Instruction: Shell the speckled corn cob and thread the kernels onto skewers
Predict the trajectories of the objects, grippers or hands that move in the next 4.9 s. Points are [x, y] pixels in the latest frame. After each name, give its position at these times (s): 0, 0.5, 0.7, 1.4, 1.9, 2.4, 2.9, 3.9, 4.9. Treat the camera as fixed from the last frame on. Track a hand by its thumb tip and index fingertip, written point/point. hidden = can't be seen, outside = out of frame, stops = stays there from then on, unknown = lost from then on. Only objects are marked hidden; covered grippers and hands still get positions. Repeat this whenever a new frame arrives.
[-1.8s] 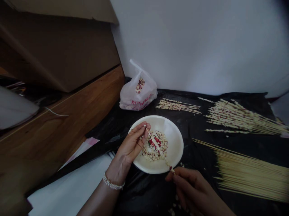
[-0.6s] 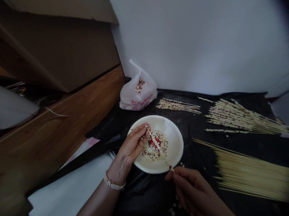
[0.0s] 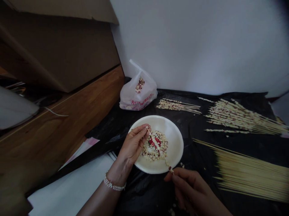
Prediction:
left hand: [148, 129]/[147, 126] [146, 127]/[148, 124] [147, 128]/[147, 125] [149, 129]/[148, 128] [151, 132]/[151, 131] [148, 130]/[150, 126] [145, 131]/[147, 124] stops
right hand: [170, 174]/[163, 183] [171, 174]/[165, 182] [173, 173]/[166, 186] [173, 174]/[167, 188] [173, 174]/[166, 186] [175, 169]/[167, 181] [175, 169]/[167, 179] [172, 172]/[166, 182] [170, 173]/[164, 186]

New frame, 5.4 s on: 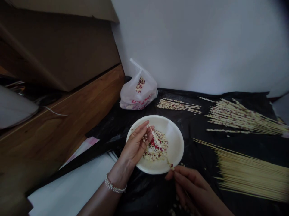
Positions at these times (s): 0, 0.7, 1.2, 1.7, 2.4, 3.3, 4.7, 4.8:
left hand: [147, 128]/[149, 123] [150, 129]/[150, 127] [151, 129]/[152, 128] [148, 127]/[148, 128] [149, 129]/[151, 127] [141, 125]/[145, 124] [147, 129]/[147, 124] [147, 129]/[147, 124]

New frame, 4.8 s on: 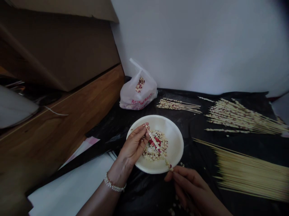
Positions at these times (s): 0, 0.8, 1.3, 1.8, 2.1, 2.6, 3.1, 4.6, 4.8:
left hand: [147, 129]/[147, 124] [147, 128]/[145, 124] [145, 129]/[145, 125] [147, 129]/[146, 125] [146, 127]/[148, 125] [149, 128]/[149, 129] [152, 129]/[151, 130] [146, 130]/[147, 123] [146, 129]/[146, 124]

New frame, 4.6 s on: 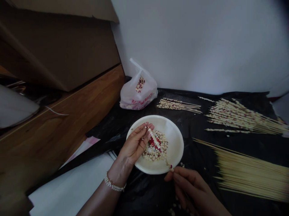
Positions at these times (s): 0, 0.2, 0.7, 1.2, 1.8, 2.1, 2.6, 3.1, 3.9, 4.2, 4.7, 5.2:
skewer threaded with speckled kernels: [163, 155] [162, 155] [162, 155] [162, 155] [162, 156] [164, 155] [165, 155] [165, 155] [168, 156] [167, 156] [169, 148] [201, 126]
left hand: [146, 130]/[147, 123] [146, 129]/[147, 124] [145, 128]/[146, 124] [146, 129]/[145, 123] [146, 129]/[144, 124] [146, 129]/[145, 124] [148, 129]/[146, 124] [148, 129]/[148, 125] [150, 130]/[148, 129] [151, 131]/[149, 130] [146, 130]/[147, 124] [146, 137]/[146, 122]
right hand: [171, 172]/[164, 183] [171, 173]/[163, 183] [170, 173]/[163, 184] [170, 173]/[164, 184] [170, 173]/[164, 186] [172, 173]/[165, 183] [175, 172]/[167, 182] [175, 171]/[167, 180] [182, 172]/[171, 183] [179, 175]/[170, 179] [176, 164]/[168, 172] [200, 136]/[195, 140]

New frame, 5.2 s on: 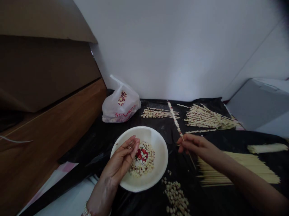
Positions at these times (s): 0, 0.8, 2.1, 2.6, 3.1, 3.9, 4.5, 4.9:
skewer threaded with speckled kernels: [180, 132] [163, 120] hidden hidden hidden hidden hidden hidden
bare bamboo skewer: hidden hidden [165, 149] [167, 146] [171, 157] [159, 179] stops
left hand: [133, 151]/[132, 135] [134, 149]/[135, 137] [143, 142]/[143, 130] [143, 133]/[144, 132] [147, 140]/[147, 137] [152, 144]/[150, 145] [152, 145]/[150, 145] [152, 146]/[150, 147]
right hand: [180, 141]/[177, 146] [173, 124]/[172, 119] [169, 155]/[162, 146] [179, 155]/[169, 147] [170, 162]/[167, 161] [156, 187]/[150, 179] stops

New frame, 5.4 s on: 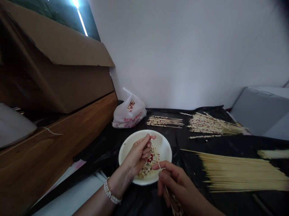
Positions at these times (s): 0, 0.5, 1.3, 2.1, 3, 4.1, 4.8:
bare bamboo skewer: [161, 169] [162, 170] [163, 167] [164, 164] [166, 161] [163, 172] [161, 172]
left hand: [151, 135]/[153, 141] [152, 141]/[151, 140] [148, 137]/[147, 137] [145, 135]/[148, 133] [163, 152]/[163, 151] [142, 136]/[144, 134] [143, 136]/[143, 131]
right hand: [158, 171]/[151, 170] [157, 170]/[151, 170] [159, 167]/[154, 172] [160, 163]/[155, 170] [162, 161]/[158, 170] [159, 169]/[156, 181] [156, 172]/[156, 183]

